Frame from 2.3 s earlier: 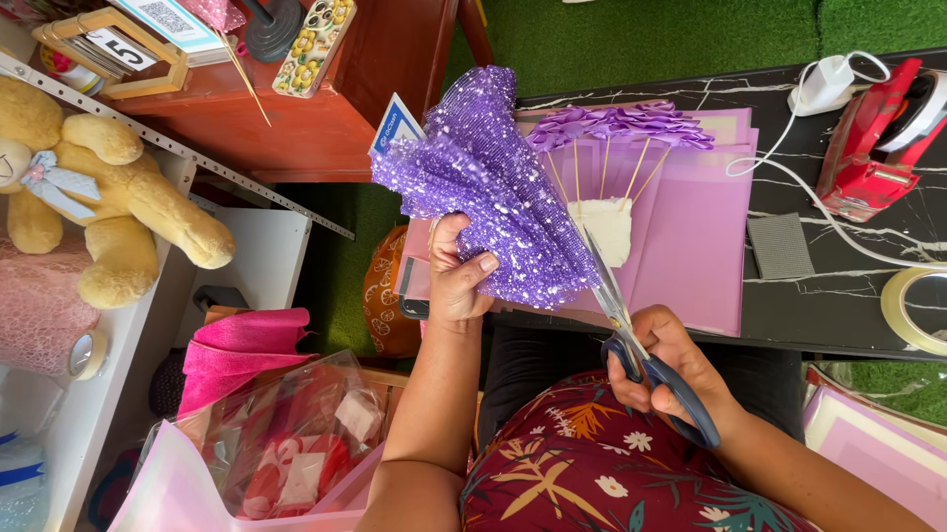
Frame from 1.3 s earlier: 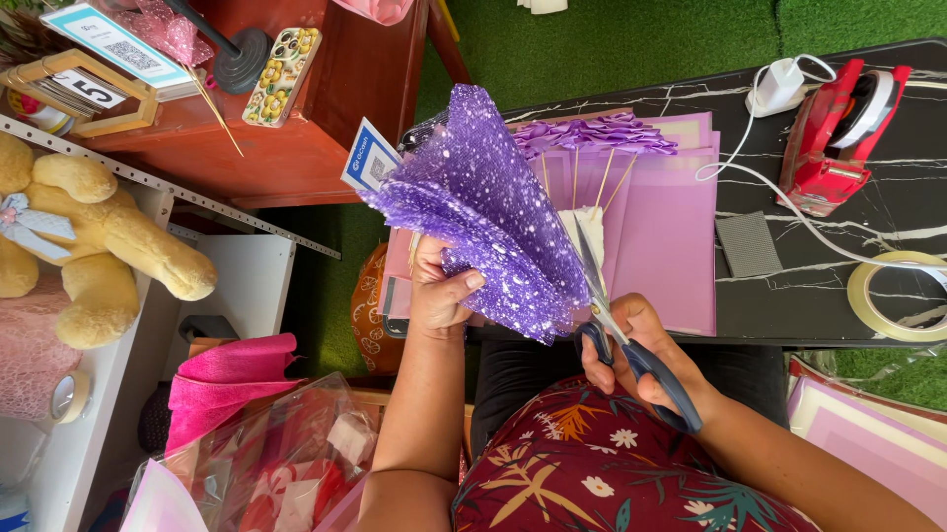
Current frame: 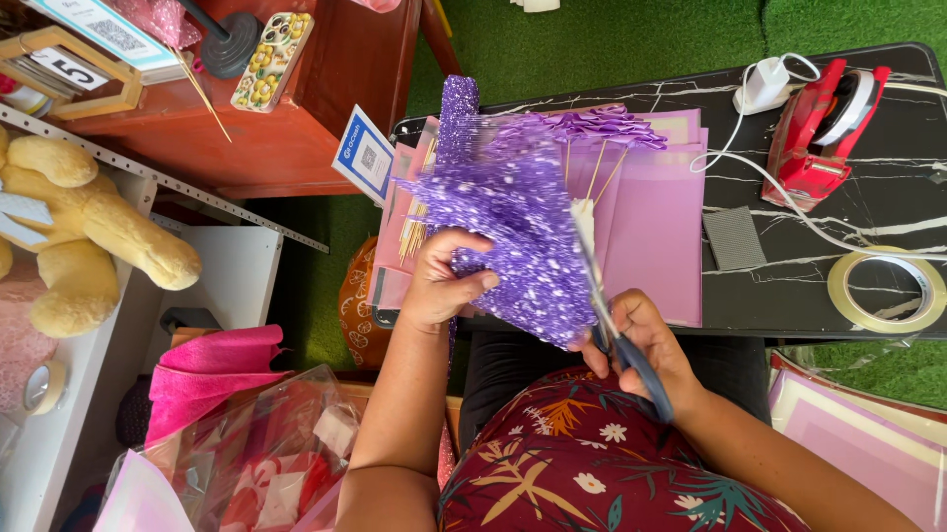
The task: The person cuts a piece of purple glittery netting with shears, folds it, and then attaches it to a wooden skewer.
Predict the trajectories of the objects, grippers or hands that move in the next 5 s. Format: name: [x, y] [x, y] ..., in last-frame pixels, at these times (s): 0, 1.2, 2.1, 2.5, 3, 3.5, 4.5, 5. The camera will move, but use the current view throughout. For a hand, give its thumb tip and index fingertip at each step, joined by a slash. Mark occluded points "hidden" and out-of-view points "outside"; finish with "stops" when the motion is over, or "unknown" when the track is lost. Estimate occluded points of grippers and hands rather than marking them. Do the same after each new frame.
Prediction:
purple glittery netting piece: [511, 233] [552, 231] [514, 226] [495, 180] [518, 193] [578, 242] [628, 194] [629, 185]
shears with dark blue handles: [610, 328] [638, 324] [727, 261] [686, 256] [732, 221] [684, 218] [660, 268] [655, 257]
left hand: [497, 285]/[486, 253] [524, 280]/[520, 254] [493, 281]/[475, 247] [488, 253]/[468, 195] [514, 259]/[509, 220] [539, 297]/[555, 265] [638, 299]/[609, 247] [589, 253]/[568, 239]
right hand: [626, 384]/[619, 326] [637, 366]/[657, 290] [655, 332]/[749, 262] [634, 311]/[693, 237] [651, 303]/[716, 195] [626, 271]/[665, 205] [609, 225]/[605, 227] [606, 233]/[659, 200]

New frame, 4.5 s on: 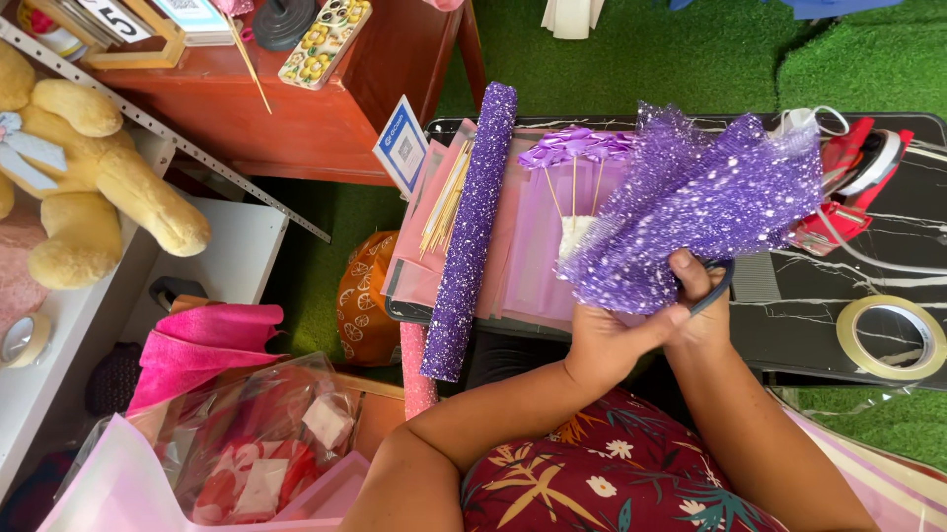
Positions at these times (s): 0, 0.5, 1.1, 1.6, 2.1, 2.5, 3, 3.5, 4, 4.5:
purple glittery netting piece: [688, 207] [681, 202] [651, 238] [627, 256] [598, 280] [553, 221] [508, 164] [542, 176] [505, 161] [529, 182]
shears with dark blue handles: [715, 281] [697, 274] [736, 263] [728, 261] [679, 284] [675, 259] [644, 330] [626, 327] [622, 334] [631, 332]
left hand: [682, 311]/[658, 257] [632, 262]/[615, 246] [607, 260]/[603, 268] [551, 296]/[523, 173] [552, 299]/[521, 206] [521, 255]/[523, 211] [486, 213]/[500, 188] [517, 229]/[527, 205] [499, 229]/[479, 180] [520, 243]/[502, 195]
right hand: [668, 233]/[662, 236] [650, 246]/[707, 220] [695, 269]/[691, 243] [644, 283]/[700, 239] [616, 296]/[644, 264] [656, 275]/[677, 242] [646, 377]/[619, 312] [650, 370]/[588, 304] [638, 381]/[590, 315] [639, 374]/[623, 309]

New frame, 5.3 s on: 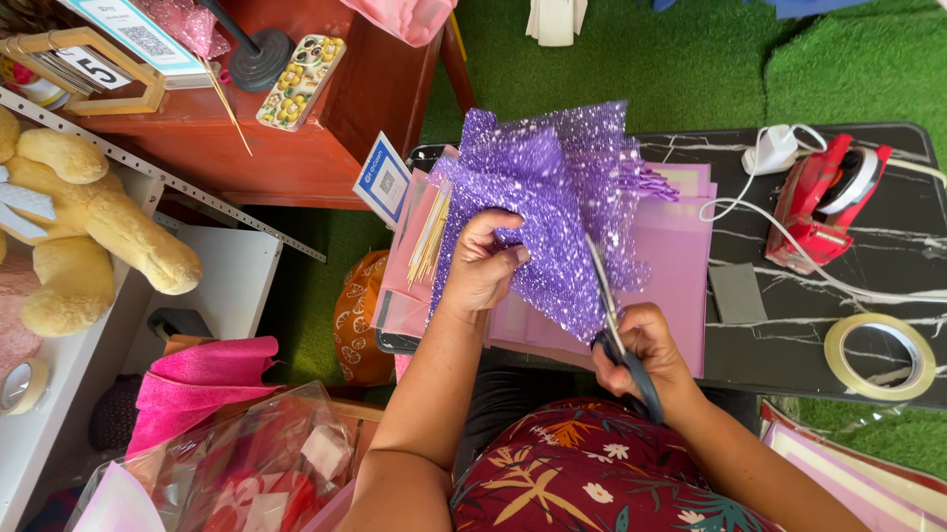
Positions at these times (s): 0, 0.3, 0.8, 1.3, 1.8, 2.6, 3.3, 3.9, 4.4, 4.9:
purple glittery netting piece: [545, 219] [550, 227] [568, 244] [541, 270] [536, 300] [326, 310] [349, 309] [343, 321] [338, 314] [299, 243]
shears with dark blue handles: [616, 337] [616, 328] [629, 320] [616, 341] [613, 341] outside outside outside outside [823, 334]
left hand: [531, 258]/[519, 225] [528, 253]/[525, 233] [529, 263]/[541, 249] [514, 296]/[515, 271] [519, 317]/[528, 296] [342, 346]/[342, 325] [362, 344]/[358, 322] [354, 357]/[346, 338] [355, 352]/[357, 327] [337, 301]/[326, 273]
right hand: [614, 379]/[620, 332] [603, 364]/[616, 320] [625, 355]/[631, 317] [627, 384]/[609, 327] [608, 378]/[613, 340] outside outside outside outside unknown

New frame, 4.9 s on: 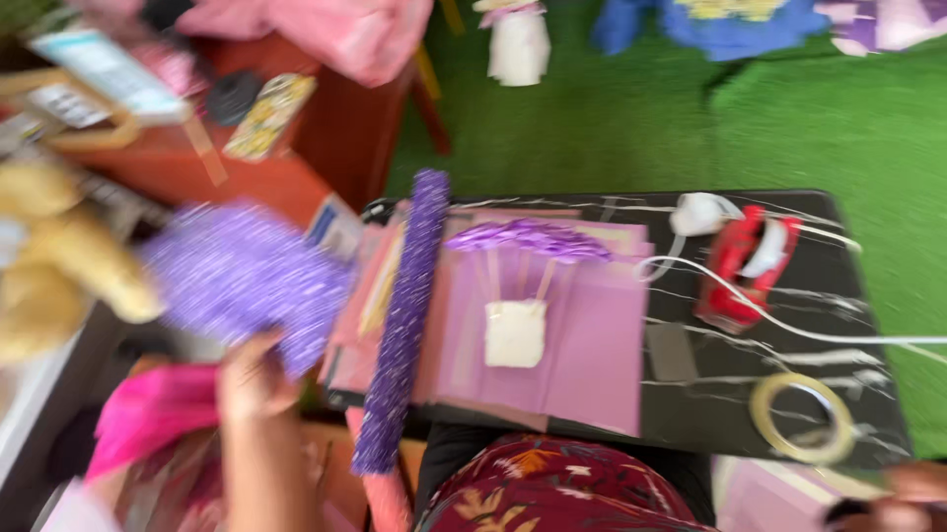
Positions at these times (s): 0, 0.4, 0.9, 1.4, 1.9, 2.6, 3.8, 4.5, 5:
purple glittery netting piece: [249, 278] [449, 260] [440, 255] [463, 266] [484, 263] [511, 298] [496, 300] [459, 257] [468, 265]
shears with dark blue handles: [747, 386] [560, 290] [539, 258] [561, 275] [589, 254] [575, 267] [571, 272] [579, 354] [585, 346]
left hand: [283, 336]/[277, 306] [456, 320]/[443, 297] [414, 310]/[399, 276] [424, 280]/[413, 236] [433, 270]/[378, 206] [491, 276]/[484, 267] [486, 295]/[495, 272] [441, 237]/[443, 214] [451, 259]/[450, 246]

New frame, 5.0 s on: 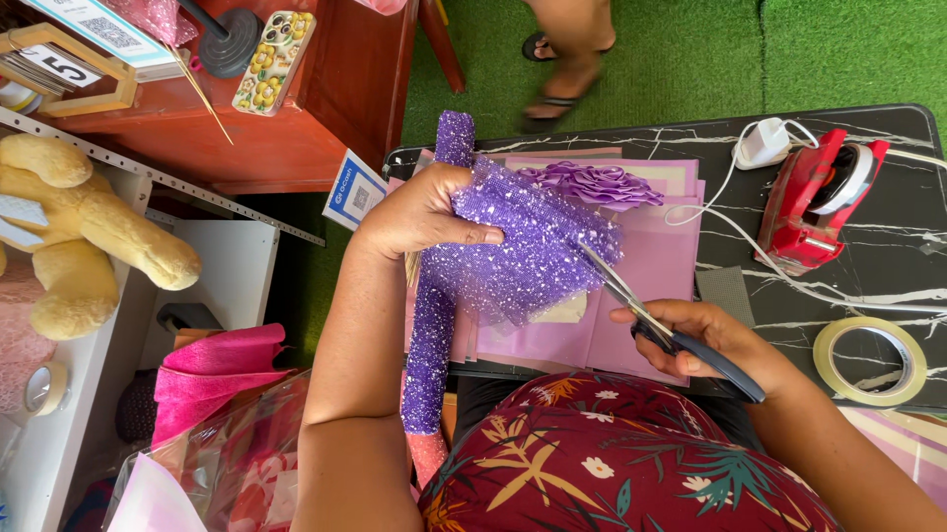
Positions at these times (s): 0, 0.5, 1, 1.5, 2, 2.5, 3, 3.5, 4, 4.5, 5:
purple glittery netting piece: [521, 244] [529, 245] [539, 236] [543, 238] [561, 244] [567, 255] [563, 261] [567, 278] [556, 285] [502, 249] [503, 254]
shears with dark blue handles: [651, 322] [647, 326] [650, 314] [643, 318] [643, 319] [644, 327] [638, 328] [631, 318] [621, 311] [671, 367] [653, 357]
left hand: [502, 239]/[499, 225] [501, 235]/[491, 215] [514, 234]/[480, 213] [521, 235]/[484, 215] [544, 231]/[502, 213] [547, 237]/[521, 218] [548, 242]/[554, 219] [552, 259]/[575, 228] [544, 271]/[558, 249] [485, 249]/[472, 234] [477, 250]/[479, 230]
right hand: [677, 365]/[613, 316] [664, 382]/[635, 312] [670, 366]/[638, 308] [656, 361]/[640, 312] [651, 367]/[636, 308] [655, 384]/[625, 310] [648, 385]/[634, 314] [633, 368]/[631, 312] [627, 362]/[621, 310] [701, 430]/[665, 352] [675, 412]/[646, 345]

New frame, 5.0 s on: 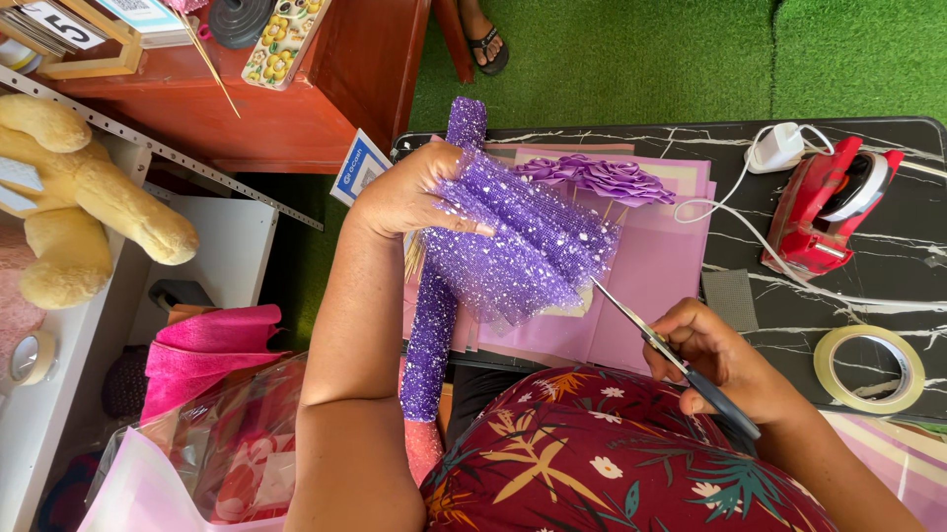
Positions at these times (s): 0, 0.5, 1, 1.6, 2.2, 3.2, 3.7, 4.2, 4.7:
purple glittery netting piece: [521, 239] [522, 238] [543, 249] [550, 248] [554, 250] [556, 260] [564, 264] [570, 273] [576, 280]
shears with dark blue handles: [666, 352] [668, 352] [669, 350] [674, 347] [675, 348] [658, 339] [652, 331] [650, 328] [662, 329]
left hand: [495, 233]/[497, 214] [499, 234]/[503, 212] [534, 250]/[533, 227] [536, 247]/[537, 223] [543, 248]/[537, 226] [546, 255]/[527, 231] [556, 260]/[551, 238] [552, 262]/[559, 240] [566, 280]/[562, 249]
right hand: [687, 407]/[657, 339] [688, 406]/[662, 342] [685, 406]/[653, 334] [695, 408]/[662, 335] [694, 410]/[658, 335] [672, 392]/[644, 328] [664, 384]/[644, 321] [661, 378]/[639, 317] [691, 385]/[624, 309]

